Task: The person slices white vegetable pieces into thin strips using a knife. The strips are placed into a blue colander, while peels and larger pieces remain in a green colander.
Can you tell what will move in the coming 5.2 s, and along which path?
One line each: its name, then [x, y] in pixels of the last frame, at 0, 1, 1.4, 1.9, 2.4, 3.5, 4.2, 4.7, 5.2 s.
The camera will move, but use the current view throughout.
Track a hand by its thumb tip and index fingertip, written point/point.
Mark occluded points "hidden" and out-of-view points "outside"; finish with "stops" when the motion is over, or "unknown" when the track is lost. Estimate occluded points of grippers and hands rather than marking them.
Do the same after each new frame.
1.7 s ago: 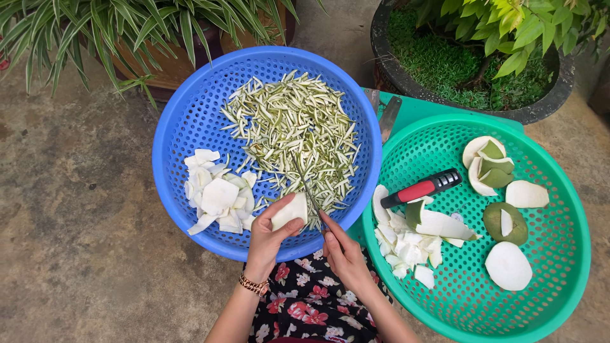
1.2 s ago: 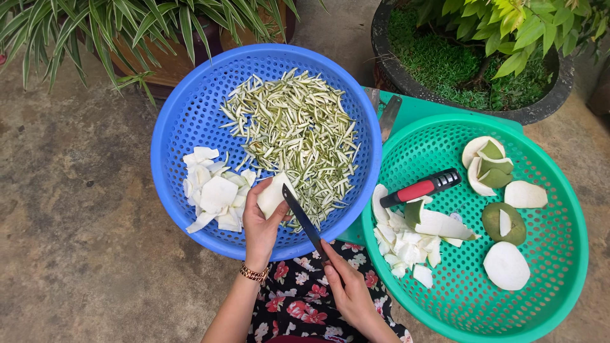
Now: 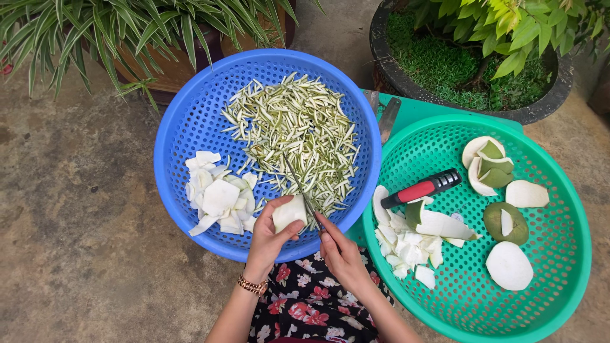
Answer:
black-bladed kitchen knife: [308, 202] [305, 215] [300, 229] [308, 202] [303, 229] [310, 206] [314, 211] [304, 229] [304, 220]
white piece of pomelo peel: [290, 214] [281, 208] [271, 200] [287, 222] [273, 201] [294, 214] [296, 216] [277, 201] [280, 203]
left hand: [300, 223]/[292, 200] [291, 213]/[284, 193] [281, 203]/[271, 186] [291, 222]/[292, 206] [280, 207]/[265, 191] [300, 218]/[287, 200] [302, 222]/[289, 203] [286, 206]/[271, 190] [287, 206]/[274, 189]
right hand: [323, 237]/[318, 217] [322, 250]/[316, 227] [323, 271]/[320, 246] [325, 230]/[314, 216] [324, 271]/[324, 245] [327, 247]/[324, 224] [326, 238]/[321, 219] [326, 274]/[324, 248] [324, 261]/[320, 237]

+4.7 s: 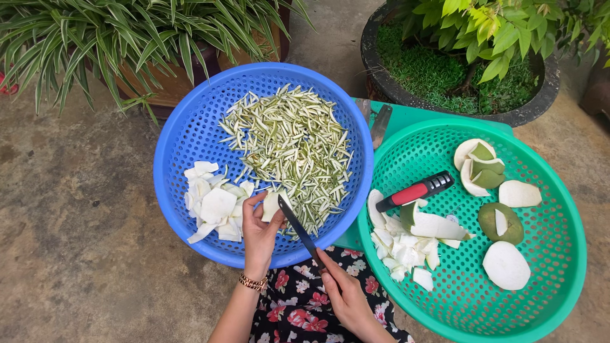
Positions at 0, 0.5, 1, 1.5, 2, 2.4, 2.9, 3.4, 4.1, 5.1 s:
black-bladed kitchen knife: [301, 232] [301, 223] [307, 213] [311, 228] [308, 233] [306, 221] [297, 228] [301, 230] [300, 227] [301, 212]
white piece of pomelo peel: [274, 206] [277, 207] [294, 216] [278, 206] [280, 207] [289, 211] [269, 202] [274, 204] [276, 205] [288, 210]
left hand: [283, 210]/[268, 195] [284, 210]/[271, 194] [298, 221]/[289, 203] [284, 209]/[270, 190] [289, 212]/[275, 196] [291, 214]/[284, 203] [274, 203]/[273, 200] [278, 206]/[282, 203] [283, 209]/[283, 207] [291, 211]/[287, 218]
right hand: [324, 275]/[322, 250] [322, 263]/[318, 240] [323, 252]/[322, 228] [329, 269]/[323, 246] [329, 277]/[328, 252] [325, 264]/[323, 240] [321, 270]/[317, 246] [323, 269]/[320, 246] [322, 269]/[319, 245] [316, 249]/[313, 226]

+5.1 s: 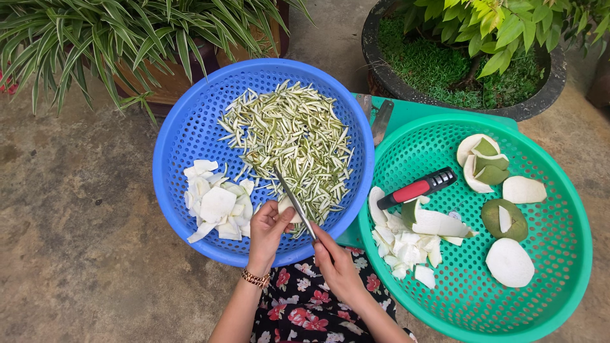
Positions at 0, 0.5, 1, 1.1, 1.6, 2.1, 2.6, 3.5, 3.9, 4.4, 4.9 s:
black-bladed kitchen knife: [300, 211] [300, 211] [286, 221] [286, 221] [309, 210] [309, 218] [303, 225] [317, 224] [305, 223] [300, 225] [307, 215]
white piece of pomelo peel: [288, 209] [275, 196] [270, 190] [270, 190] [293, 211] [284, 201] [272, 199] [286, 206] [279, 204] [272, 200] [285, 202]
left hand: [291, 209]/[287, 216] [275, 198]/[270, 190] [262, 188]/[264, 192] [261, 188]/[264, 195] [287, 202]/[290, 208] [280, 202]/[283, 194] [281, 203]/[272, 188] [291, 213]/[287, 201] [288, 207]/[284, 197] [281, 203]/[276, 191] [290, 209]/[285, 196]
right hand: [316, 247]/[313, 224] [316, 246]/[310, 226] [308, 262]/[307, 238] [308, 262]/[307, 238] [317, 228]/[310, 210] [322, 244]/[314, 226] [325, 265]/[323, 242] [330, 253]/[324, 233] [326, 264]/[325, 241] [322, 266]/[320, 242] [325, 253]/[321, 230]

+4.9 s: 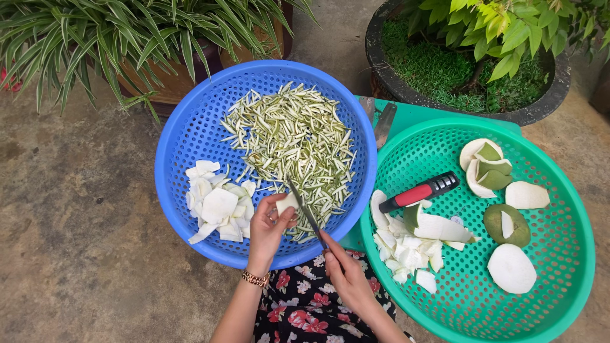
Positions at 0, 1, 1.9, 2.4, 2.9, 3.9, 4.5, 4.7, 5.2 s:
black-bladed kitchen knife: [309, 217] [307, 228] [307, 229] [306, 226] [308, 214] [306, 215] [313, 227] stops
left hand: [292, 210]/[287, 198] [287, 206]/[280, 193] [286, 206]/[282, 197] [288, 206]/[285, 203] [295, 213]/[293, 210] [286, 206]/[285, 200] [287, 205]/[283, 198] [291, 208]/[284, 195] [294, 213]/[287, 195]
right hand: [327, 255]/[323, 232] [327, 270]/[325, 245] [327, 271]/[326, 246] [326, 269]/[324, 245] [323, 251]/[321, 228] [324, 250]/[318, 230] [329, 261]/[321, 240] stops

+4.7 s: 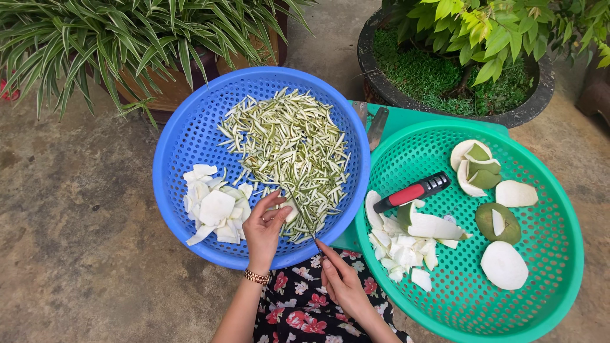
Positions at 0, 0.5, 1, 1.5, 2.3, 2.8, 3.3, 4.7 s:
white piece of pomelo peel: [289, 210] [290, 205] [292, 206] [280, 202] [294, 207] [287, 205] [278, 201] [281, 203]
right hand: [325, 263]/[319, 243] [325, 263]/[319, 244] [324, 265]/[319, 245] [323, 276]/[322, 251] [326, 251]/[322, 230] [322, 259]/[320, 235] [322, 269]/[319, 244] [322, 269]/[321, 245]

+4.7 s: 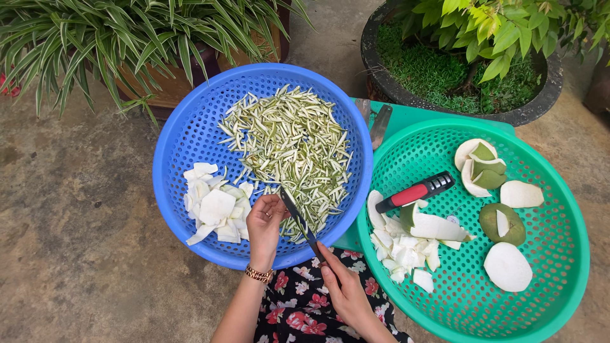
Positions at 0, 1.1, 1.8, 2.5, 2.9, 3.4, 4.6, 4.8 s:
black-bladed kitchen knife: [303, 226] [300, 222] [296, 220] [307, 203] [297, 218] stops
white piece of pomelo peel: [282, 200] [281, 200] [280, 201] [296, 209] [284, 203] stops
right hand: [323, 267]/[322, 243] [320, 263]/[317, 238] [316, 261]/[314, 235] [320, 235]/[315, 211] [315, 259]/[314, 231] stops

